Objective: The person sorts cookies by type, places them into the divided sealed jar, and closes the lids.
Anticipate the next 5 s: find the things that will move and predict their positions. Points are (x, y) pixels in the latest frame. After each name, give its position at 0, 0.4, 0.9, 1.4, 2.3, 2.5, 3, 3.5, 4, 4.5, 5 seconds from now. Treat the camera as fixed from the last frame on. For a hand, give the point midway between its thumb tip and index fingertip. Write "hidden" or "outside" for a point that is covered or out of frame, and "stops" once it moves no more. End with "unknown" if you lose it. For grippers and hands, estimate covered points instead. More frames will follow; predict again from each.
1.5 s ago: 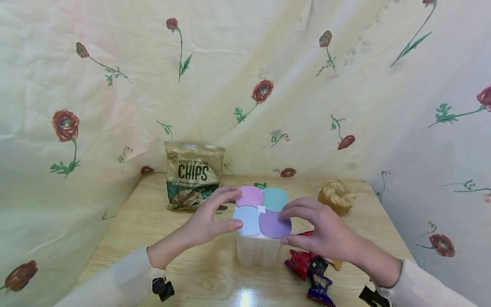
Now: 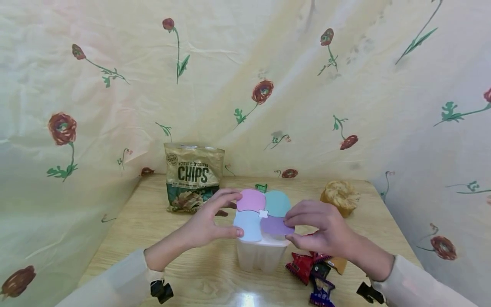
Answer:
purple flip lid: (277, 226) (277, 224) (273, 218) (271, 212) stops
left hand: (250, 212) (252, 214) (260, 212) (269, 219) stops
right hand: (293, 232) (295, 228) (294, 217) (290, 208) (287, 204) (293, 203) (319, 212) (320, 233) (320, 238) stops

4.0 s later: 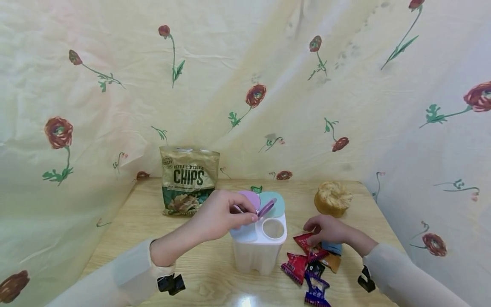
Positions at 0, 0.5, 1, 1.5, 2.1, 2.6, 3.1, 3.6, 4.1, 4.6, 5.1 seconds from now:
red cookie packet: (309, 246) (310, 245) (309, 244) (314, 240) (313, 219) (307, 211) (283, 218) (280, 221) (275, 227) (273, 229) (271, 231)
right hand: (314, 236) (314, 237) (313, 237) (315, 234) (319, 213) (317, 203) (301, 212) (287, 223) (279, 228) (286, 225) (278, 228)

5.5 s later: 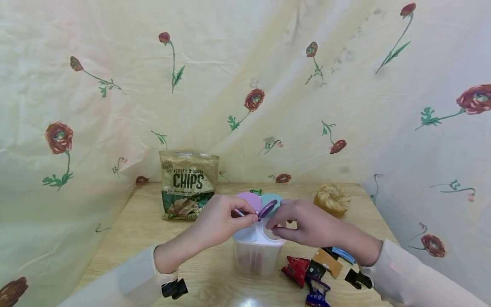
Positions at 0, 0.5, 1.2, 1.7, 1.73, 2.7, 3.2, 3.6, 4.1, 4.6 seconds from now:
right hand: (279, 231) (305, 226) (309, 246) (305, 256) (304, 256) (304, 262) (305, 260) stops

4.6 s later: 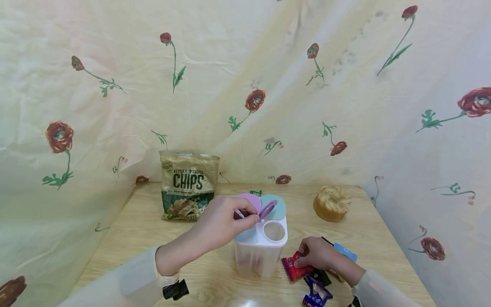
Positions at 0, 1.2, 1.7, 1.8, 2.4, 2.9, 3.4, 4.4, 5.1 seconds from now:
red cookie packet: (296, 267) (307, 228) (303, 214) (300, 214) (282, 222) (277, 226) (276, 228) hidden hidden
right hand: (307, 260) (314, 219) (316, 207) (314, 208) (293, 222) (284, 225) (279, 233) (283, 234) (309, 229)

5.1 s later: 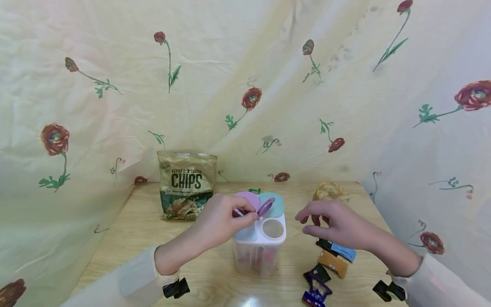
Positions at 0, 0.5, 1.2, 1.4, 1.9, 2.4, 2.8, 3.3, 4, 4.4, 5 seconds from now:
dark blue cookie packet: (316, 290) (316, 290) (316, 290) (313, 294) (316, 293) (313, 272) (305, 255) (302, 230) (283, 213) (271, 215) (271, 222)
right hand: (307, 227) (316, 260) (314, 285) (313, 291) (315, 287) (316, 264) (318, 254) (319, 226) (313, 212) (302, 218) (286, 218)

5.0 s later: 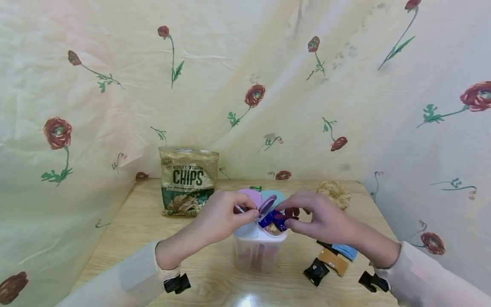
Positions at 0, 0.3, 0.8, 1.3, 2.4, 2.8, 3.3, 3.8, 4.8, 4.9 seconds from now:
purple flip lid: (268, 205) (266, 205) (266, 204) (266, 204) (266, 206) (264, 209) (268, 215) (271, 223) stops
left hand: (266, 214) (264, 213) (265, 214) (264, 214) (265, 214) (261, 212) (245, 198) (248, 202) stops
right hand: (288, 216) (286, 219) (282, 226) (281, 228) (283, 194) (282, 200) (288, 211) (293, 226) (280, 231) (280, 231)

